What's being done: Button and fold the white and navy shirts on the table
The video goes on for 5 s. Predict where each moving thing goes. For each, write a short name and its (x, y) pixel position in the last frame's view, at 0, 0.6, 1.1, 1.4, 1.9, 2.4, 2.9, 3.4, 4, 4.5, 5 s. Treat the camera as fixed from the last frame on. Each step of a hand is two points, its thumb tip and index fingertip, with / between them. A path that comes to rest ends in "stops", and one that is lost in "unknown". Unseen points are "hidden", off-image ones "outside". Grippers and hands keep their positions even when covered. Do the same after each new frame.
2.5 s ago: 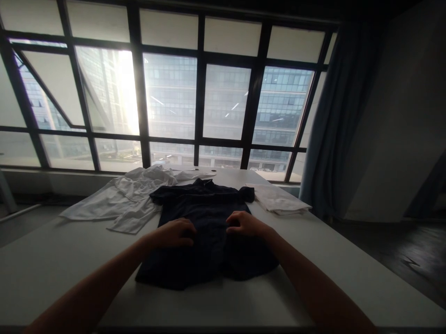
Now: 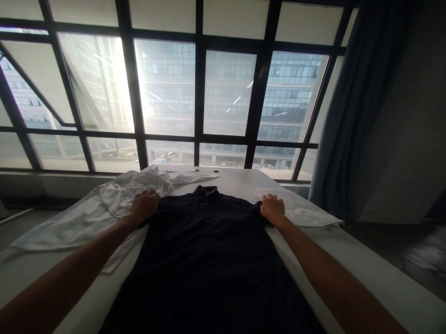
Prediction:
navy short-sleeved shirt: (209, 255) (209, 282) (209, 252) (209, 249) (208, 248) (208, 250) (209, 251) stops
left hand: (163, 203)/(161, 200) (184, 242)/(186, 232) (202, 188)/(198, 198) (203, 195)/(201, 198) (194, 195)/(195, 191) (199, 187)/(198, 191) (199, 185)/(198, 190) (199, 190)/(197, 193) (195, 193)/(195, 185) (196, 194)/(198, 184) (196, 190)/(196, 184)
right hand: (258, 208)/(261, 201) (240, 231)/(244, 221) (218, 189)/(220, 194) (217, 193)/(218, 191) (220, 190)/(221, 190) (216, 190)/(216, 190) (216, 186)/(217, 189) (220, 189)/(219, 188) (220, 191)/(220, 187) (222, 192)/(224, 186) (215, 197)/(216, 188)

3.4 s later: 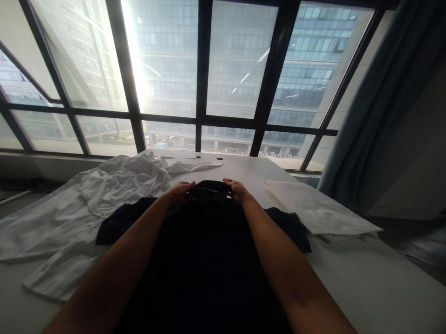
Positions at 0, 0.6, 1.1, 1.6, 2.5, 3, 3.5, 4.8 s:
navy short-sleeved shirt: (208, 258) (208, 258) (207, 259) (207, 259) (207, 259) (205, 257) (200, 266) (208, 296)
left hand: (198, 183)/(195, 187) (193, 186)/(194, 176) (194, 187)/(197, 175) (195, 182)/(195, 175) (195, 183)/(194, 186) (197, 187)/(195, 182) (153, 203)/(150, 200) unknown
right hand: (224, 182)/(223, 180) (224, 185)/(224, 179) (226, 186)/(229, 179) (217, 191)/(219, 180) (224, 184)/(221, 181) (211, 196)/(212, 191) (221, 193)/(224, 188) (299, 221)/(299, 212)

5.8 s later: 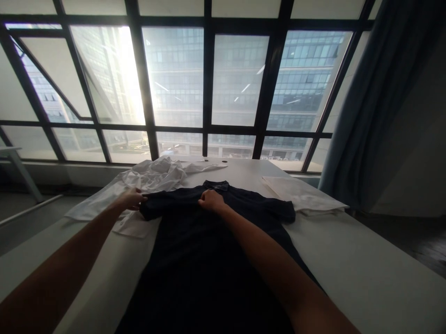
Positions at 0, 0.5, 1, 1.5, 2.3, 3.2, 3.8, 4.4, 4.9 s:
navy short-sleeved shirt: (209, 255) (216, 241) (221, 242) stops
right hand: (198, 201)/(201, 200) (217, 200)/(220, 199) (222, 196)/(220, 196) (221, 195)/(220, 195) (220, 197)/(219, 196) (220, 197)/(220, 198) stops

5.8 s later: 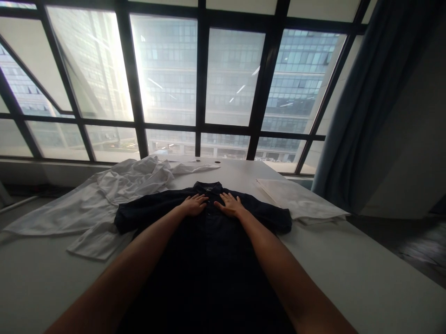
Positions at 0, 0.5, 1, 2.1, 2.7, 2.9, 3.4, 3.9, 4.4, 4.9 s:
navy short-sleeved shirt: (208, 260) (209, 245) (208, 264) (205, 274) (212, 274) (215, 271) (212, 271) (210, 264) (211, 273) (213, 274)
left hand: (205, 204)/(208, 200) (203, 196)/(200, 190) (211, 213)/(212, 204) unknown
right hand: (214, 201)/(220, 194) (220, 198)/(227, 190) (212, 215)/(215, 203) (257, 215)/(261, 213) (257, 216)/(261, 213) (257, 217)/(261, 213) (256, 218)/(259, 211) (273, 212)/(280, 214) (275, 213)/(284, 216) (281, 218)/(291, 208)

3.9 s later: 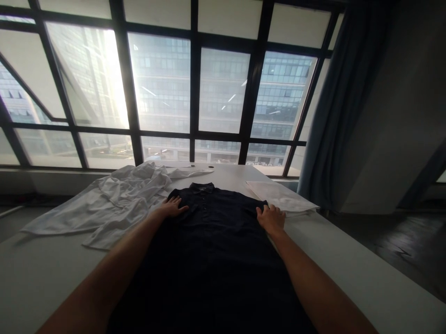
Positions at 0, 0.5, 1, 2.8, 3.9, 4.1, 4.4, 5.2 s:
left hand: (187, 206)/(182, 199) (191, 214)/(189, 213) (195, 224)/(193, 224) (176, 218)/(180, 208) (212, 210)/(206, 215) (204, 213)/(203, 208) (198, 215)/(195, 204) (188, 208)/(186, 202)
right hand: (258, 208)/(264, 209) (260, 208)/(268, 211) (265, 212)/(273, 204) (260, 210)/(272, 204) unknown

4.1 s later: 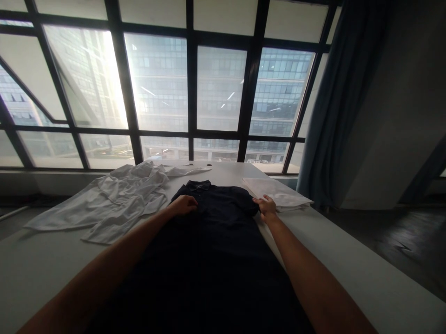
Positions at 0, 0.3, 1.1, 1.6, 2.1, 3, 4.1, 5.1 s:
navy short-sleeved shirt: (206, 254) (205, 253) (198, 247) (198, 247) (199, 245) (198, 248) (199, 242) (202, 226)
left hand: (199, 208)/(198, 204) (194, 210)/(192, 200) (185, 204)/(183, 198) (187, 204)/(187, 198) (184, 201)/(180, 194) (194, 207)/(191, 211) (196, 202)/(192, 195) (203, 192)/(200, 187)
right hand: (253, 198)/(262, 192) (249, 198)/(250, 189) (204, 213)/(206, 204) (211, 207)/(215, 199) (215, 202)/(221, 196) (204, 203)/(207, 206) (199, 204)/(206, 194) (201, 193)/(205, 187)

